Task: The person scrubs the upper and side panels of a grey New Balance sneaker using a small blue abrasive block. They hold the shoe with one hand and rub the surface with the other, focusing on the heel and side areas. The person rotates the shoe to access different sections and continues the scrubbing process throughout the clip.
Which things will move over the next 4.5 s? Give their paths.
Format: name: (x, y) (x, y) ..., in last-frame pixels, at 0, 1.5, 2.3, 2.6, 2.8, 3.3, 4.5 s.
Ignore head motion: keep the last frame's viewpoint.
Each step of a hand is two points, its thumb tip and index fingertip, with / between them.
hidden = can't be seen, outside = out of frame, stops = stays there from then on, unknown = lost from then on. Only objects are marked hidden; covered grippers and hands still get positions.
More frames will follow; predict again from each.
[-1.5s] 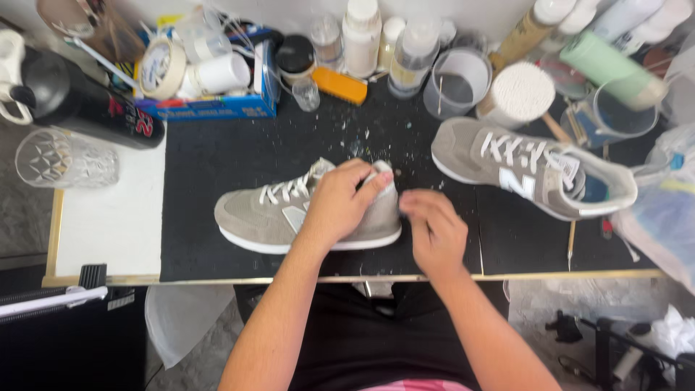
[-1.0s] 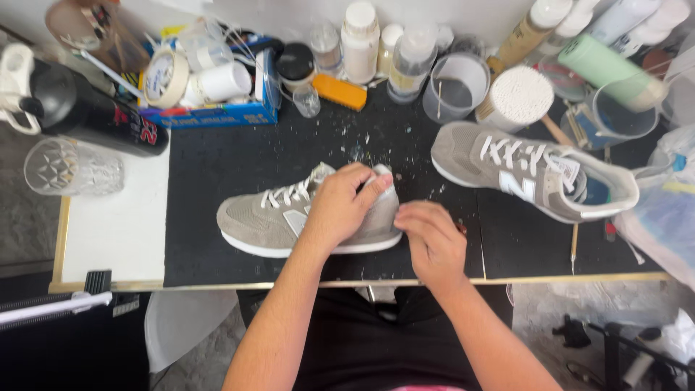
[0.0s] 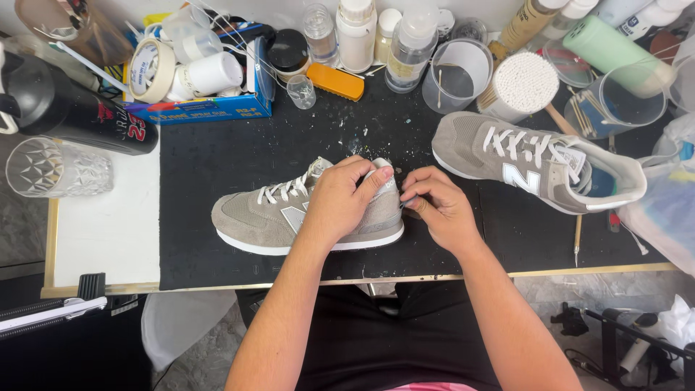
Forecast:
grey New Balance sneaker: (307, 212) (308, 215) (308, 206) (303, 215) (304, 220) (323, 199) (321, 200)
small dark blue-grey abrasive pad: (408, 202) (409, 251) (423, 221) (416, 221) (412, 212) (396, 157) (364, 197)
left hand: (389, 172)/(380, 178) (389, 174)/(379, 182) (402, 199)/(392, 164) (379, 188)/(376, 159) (363, 208)/(351, 197) (365, 163)/(358, 162) (359, 158)/(358, 159)
right hand: (406, 203)/(405, 199) (407, 247)/(410, 244) (417, 226)/(425, 218) (410, 225)/(416, 216) (413, 219)/(411, 210) (410, 158)/(399, 148) (355, 208)/(348, 194)

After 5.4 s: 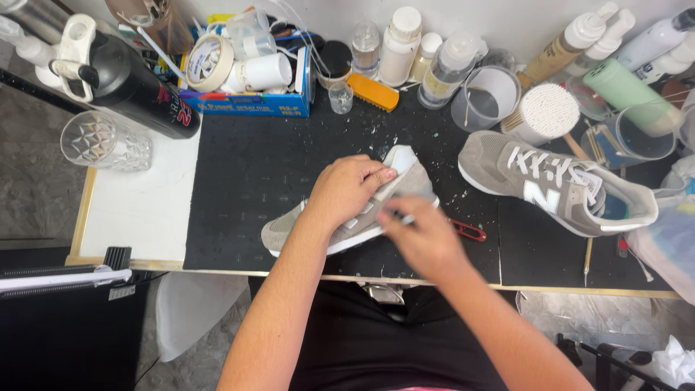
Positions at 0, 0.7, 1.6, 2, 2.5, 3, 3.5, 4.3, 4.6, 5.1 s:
small dark blue-grey abrasive pad: (396, 215) (423, 194) (435, 237) (413, 270) (453, 190) (432, 183) (431, 180) (432, 178) stops
left hand: (395, 173)/(390, 173) (398, 180)/(392, 182) (393, 183)/(389, 185) (393, 184)/(389, 185) (395, 186)/(389, 189) (396, 190)/(389, 177) (401, 188)/(415, 164) (396, 186)/(408, 161) stops
right hand: (393, 216)/(392, 206) (400, 214)/(395, 202) (417, 235)/(423, 187) (397, 263)/(406, 198) (452, 189)/(451, 181) (430, 190)/(431, 176) (434, 188)/(432, 177) (429, 192)/(428, 178) (420, 198)/(420, 192) (422, 196)/(420, 185)

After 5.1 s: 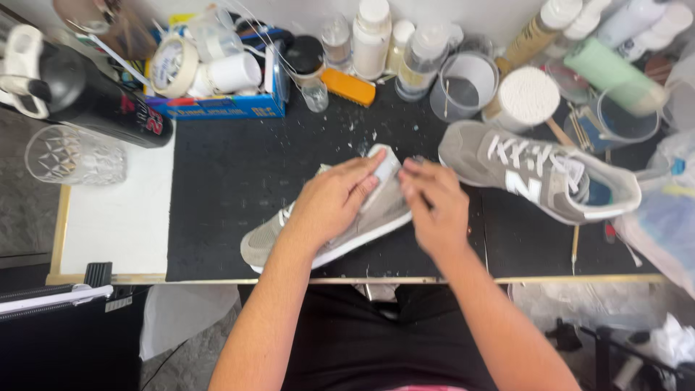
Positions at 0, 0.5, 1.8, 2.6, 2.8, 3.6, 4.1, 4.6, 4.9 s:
small dark blue-grey abrasive pad: (414, 163) (410, 173) hidden hidden hidden (415, 166) (405, 175) (416, 196) (424, 201)
left hand: (377, 181)/(386, 154) (380, 189)/(386, 152) (377, 183)/(387, 150) (376, 181)/(387, 150) (378, 182)/(387, 151) (379, 183)/(388, 149) (380, 183)/(389, 151) (381, 188)/(390, 153) (401, 218)/(403, 184)
right hand: (405, 186)/(402, 175) (411, 180)/(407, 171) (385, 218)/(386, 210) (379, 221)/(378, 211) (416, 166)/(413, 161) (412, 178)/(407, 159) (407, 191)/(402, 179) (425, 182)/(434, 169) (431, 182)/(433, 176)

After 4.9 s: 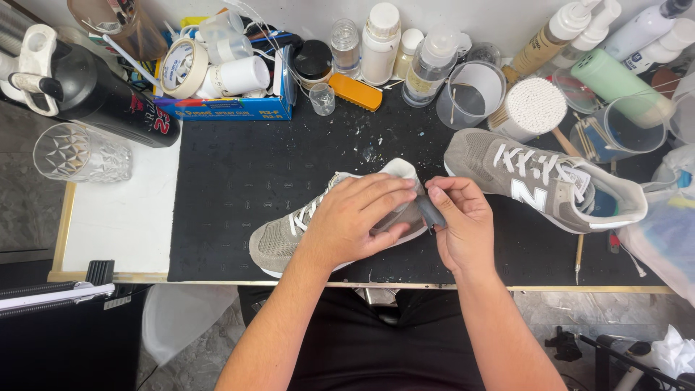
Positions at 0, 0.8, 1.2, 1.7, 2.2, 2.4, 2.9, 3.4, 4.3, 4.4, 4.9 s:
grey New Balance sneaker: (335, 224) (337, 221) (336, 219) (340, 218) (354, 227) (362, 237) (349, 231) (351, 230) (352, 226) stops
small dark blue-grey abrasive pad: (429, 209) (419, 182) (420, 188) (445, 176) (423, 179) (421, 179) (415, 180) (421, 173) (411, 177) stops
left hand: (407, 226)/(409, 192) (417, 202)/(404, 182) (412, 188)/(408, 178) (407, 177)/(405, 166) (405, 178)/(397, 166) (415, 180)/(406, 174) (407, 173)/(400, 170) (404, 166)/(400, 166) (401, 162)/(397, 161) stops
right hand: (436, 190)/(439, 184) (427, 184)/(424, 175) (430, 185)/(422, 178) (452, 186)/(452, 173) (424, 188)/(421, 179) (424, 189)/(422, 178) (416, 205)/(412, 191) (420, 192)/(415, 180) (415, 191)/(408, 182) (401, 206)/(392, 193) (413, 199)/(406, 182)

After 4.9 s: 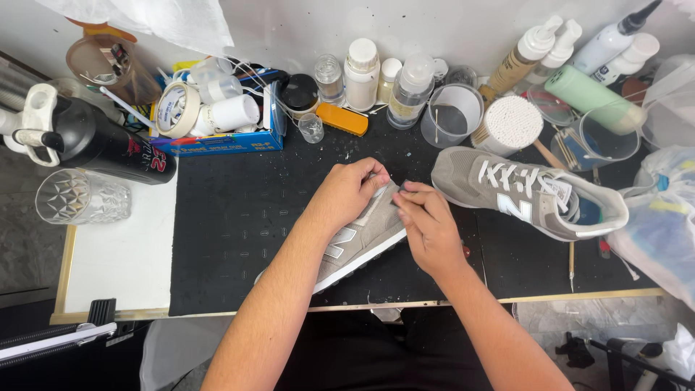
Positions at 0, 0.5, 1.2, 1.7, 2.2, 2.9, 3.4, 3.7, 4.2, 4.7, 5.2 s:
grey New Balance sneaker: (343, 240) (344, 235) (342, 233) (338, 226) (337, 226) (340, 229) (340, 226) (344, 235) (341, 236) (346, 217) (346, 212)
small dark blue-grey abrasive pad: (399, 193) (397, 200) (396, 211) (398, 207) (422, 204) (378, 274) (407, 228) (431, 188) (399, 186) (406, 218) (366, 215)
left hand: (387, 178)/(384, 177) (388, 175)/(385, 173) (386, 181)/(382, 175) (375, 210)/(381, 155) (376, 212)/(382, 156) (381, 196)/(393, 170) (381, 196)/(393, 170) (393, 222)/(392, 174) (321, 287)/(336, 221) (316, 229)/(344, 206) (332, 192)/(346, 192)
right hand: (402, 212)/(395, 197) (387, 228)/(369, 218) (389, 233)/(383, 221) (388, 227)/(384, 214) (433, 194)/(427, 194) (380, 270)/(386, 267) (408, 226)/(412, 224) (428, 186)/(431, 185) (397, 181)/(400, 183) (400, 219)/(408, 211) (372, 228)/(383, 219)

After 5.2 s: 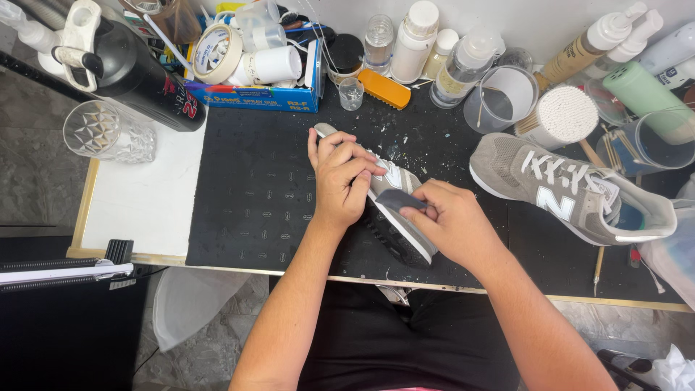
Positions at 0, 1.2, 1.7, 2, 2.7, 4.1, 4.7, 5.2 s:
small dark blue-grey abrasive pad: (400, 201) (392, 196) (385, 186) (381, 179) (384, 185) (397, 201) (382, 193) (393, 204)
left hand: (367, 173)/(381, 175) (365, 172)/(364, 140) (364, 171)/(361, 141) (362, 164)/(357, 137) (364, 162)/(357, 134) stops
right hand: (404, 215)/(416, 207) (396, 210)/(415, 211) (388, 201)/(409, 202) (383, 194)/(406, 196) (388, 199)/(409, 200) (398, 218)/(423, 219) (386, 203)/(405, 202) (395, 216)/(415, 214)

